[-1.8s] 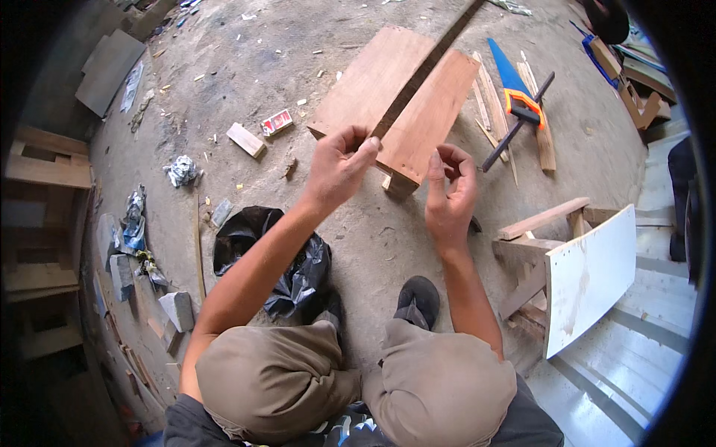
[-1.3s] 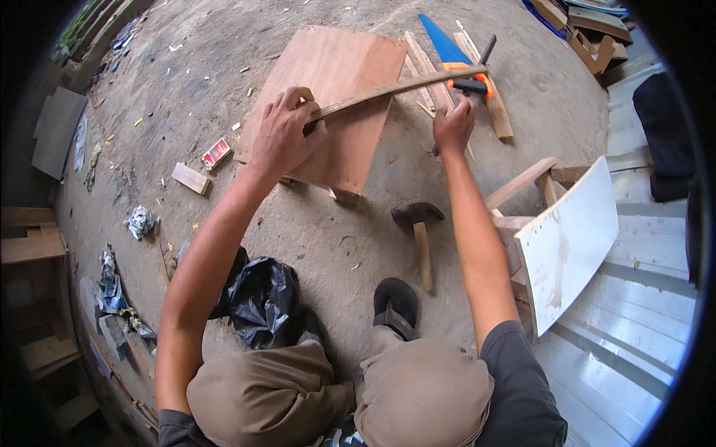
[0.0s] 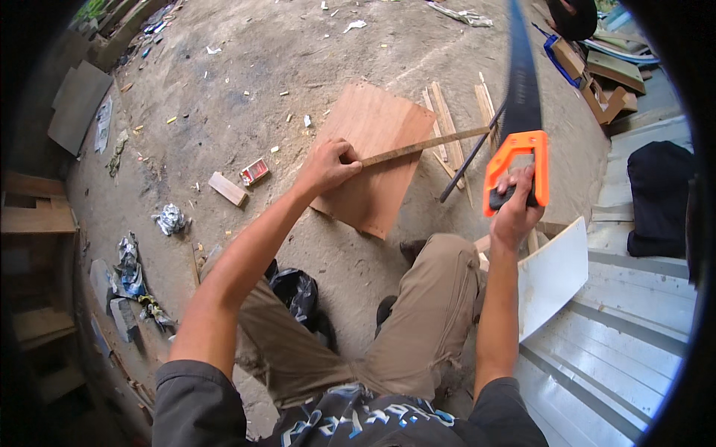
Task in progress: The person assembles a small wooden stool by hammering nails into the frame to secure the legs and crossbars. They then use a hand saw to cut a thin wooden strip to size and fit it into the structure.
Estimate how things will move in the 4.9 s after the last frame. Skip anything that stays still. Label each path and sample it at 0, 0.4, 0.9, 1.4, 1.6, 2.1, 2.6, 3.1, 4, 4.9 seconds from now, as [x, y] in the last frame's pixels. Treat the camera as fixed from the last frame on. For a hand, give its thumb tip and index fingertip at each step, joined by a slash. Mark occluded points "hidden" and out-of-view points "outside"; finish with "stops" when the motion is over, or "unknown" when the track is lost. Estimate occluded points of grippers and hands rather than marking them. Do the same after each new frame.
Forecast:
long thin wooden strip: [416, 146] [422, 146] [419, 146] [418, 146] [415, 144] [416, 143] [420, 147] [385, 130] [310, 116] [374, 99]
orange-handled hand saw: [521, 112] [393, 194] [381, 202] [384, 212] [383, 207] [388, 214] [396, 240] [475, 158] [418, 140] [456, 157]
left hand: [356, 166]/[350, 162] [359, 164]/[349, 161] [357, 165]/[348, 159] [361, 165]/[349, 159] [360, 165]/[348, 159] [362, 164]/[349, 157] [360, 164]/[350, 157] [342, 172]/[331, 164] [348, 152]/[352, 147] [317, 143]/[308, 157]
right hand: [522, 172]/[507, 182] [410, 252]/[401, 264] [396, 256]/[400, 268] [406, 268]/[407, 280] [408, 266]/[409, 279] [413, 273]/[415, 287] [426, 300]/[422, 310] [433, 173]/[442, 174] [394, 185]/[413, 180] [438, 190]/[446, 186]

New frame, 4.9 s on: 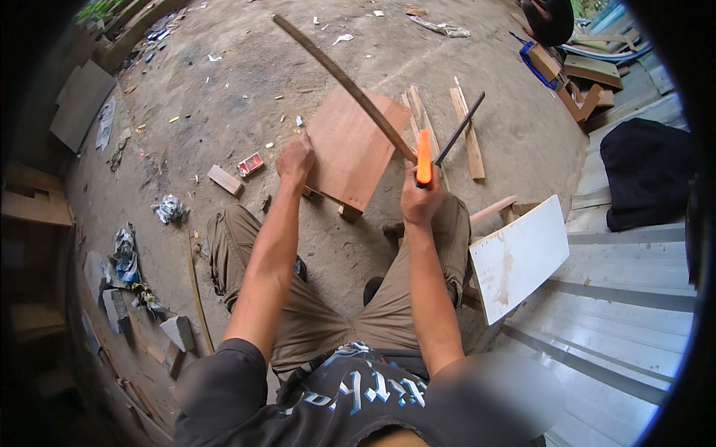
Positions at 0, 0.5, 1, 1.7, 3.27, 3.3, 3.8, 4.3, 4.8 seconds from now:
long thin wooden strip: [354, 91] [302, 125] [307, 162] [311, 170] [314, 174] stops
orange-handled hand saw: [423, 134] [382, 115] [366, 144] [386, 127] [371, 183] [372, 180] [376, 195] [380, 208] [381, 208]
small wooden stool with reddish plywood top: [352, 145] [305, 197] [300, 204] stops
left hand: [306, 134]/[299, 148] [274, 147]/[261, 161] [318, 163]/[313, 155] [352, 168]/[349, 161] [354, 169]/[356, 159] [354, 169]/[357, 159] [354, 172]/[357, 160] [353, 163]/[353, 157] [343, 145]/[332, 163]
right hand: [410, 164]/[416, 161] [390, 157]/[395, 149] [375, 169]/[379, 161] [395, 158]/[397, 149] [376, 222]/[379, 231] [378, 220]/[380, 229] [384, 240]/[384, 244] [389, 256]/[392, 266] [394, 261]/[396, 266]

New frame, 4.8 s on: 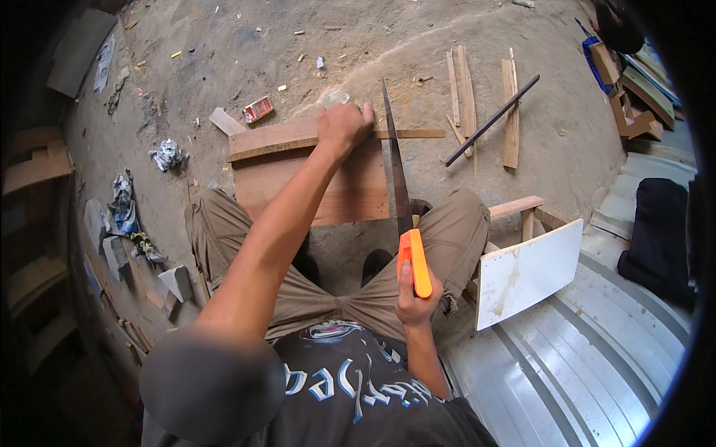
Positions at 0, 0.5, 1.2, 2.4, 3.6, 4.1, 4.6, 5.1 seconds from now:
orange-handled hand saw: [402, 201] [405, 214] [400, 210] [402, 193] [406, 214] [396, 166] [405, 216] [396, 150]
right hand: [403, 266]/[404, 269] [408, 272]/[404, 274] [403, 274]/[403, 273] [403, 245]/[401, 247] [408, 259]/[405, 261] [398, 228]/[397, 234] [407, 252]/[406, 253] [399, 212]/[398, 212]

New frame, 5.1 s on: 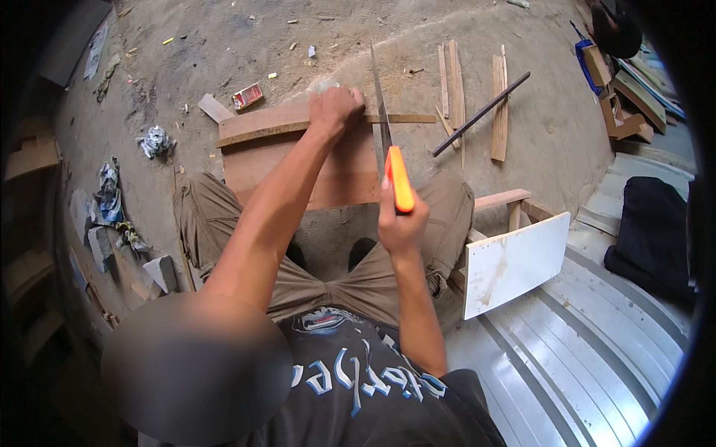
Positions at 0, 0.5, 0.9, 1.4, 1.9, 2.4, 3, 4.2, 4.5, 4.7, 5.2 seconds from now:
long thin wooden strip: [321, 123] [323, 124] [323, 121] [323, 124] [323, 122] [322, 125] [297, 125] [264, 141] [258, 162] [271, 167] [398, 96]
orange-handled hand saw: [386, 136] [395, 199] [403, 205] [394, 177] [386, 129] [385, 129] [447, 144] [396, 115] stops
small wooden stool with reddish plywood top: [299, 158] [299, 158] [299, 158] [299, 158] [299, 158] [299, 158] [299, 158] [299, 158] [299, 158] [299, 158] [306, 132]
short wooden offcut: hidden hidden hidden hidden hidden hidden [385, 115] [397, 103] [397, 140] [377, 161] [428, 174]
left hand: [356, 91]/[342, 104] [356, 90]/[343, 104] [357, 88]/[344, 100] [358, 88]/[345, 100] [355, 88]/[344, 103] [354, 89]/[342, 104] [354, 87]/[340, 99] [317, 139]/[327, 115] [319, 149]/[327, 137] [332, 168]/[344, 150] [221, 159]/[231, 154]
right hand: [388, 198]/[386, 198] [390, 242]/[390, 248] [402, 261]/[401, 268] [396, 220]/[392, 230] [390, 192]/[390, 206] [387, 192]/[387, 205] [438, 189]/[438, 200] [395, 106]/[411, 96] [376, 131]/[377, 118] [357, 148]/[356, 142] [437, 146]/[428, 150]

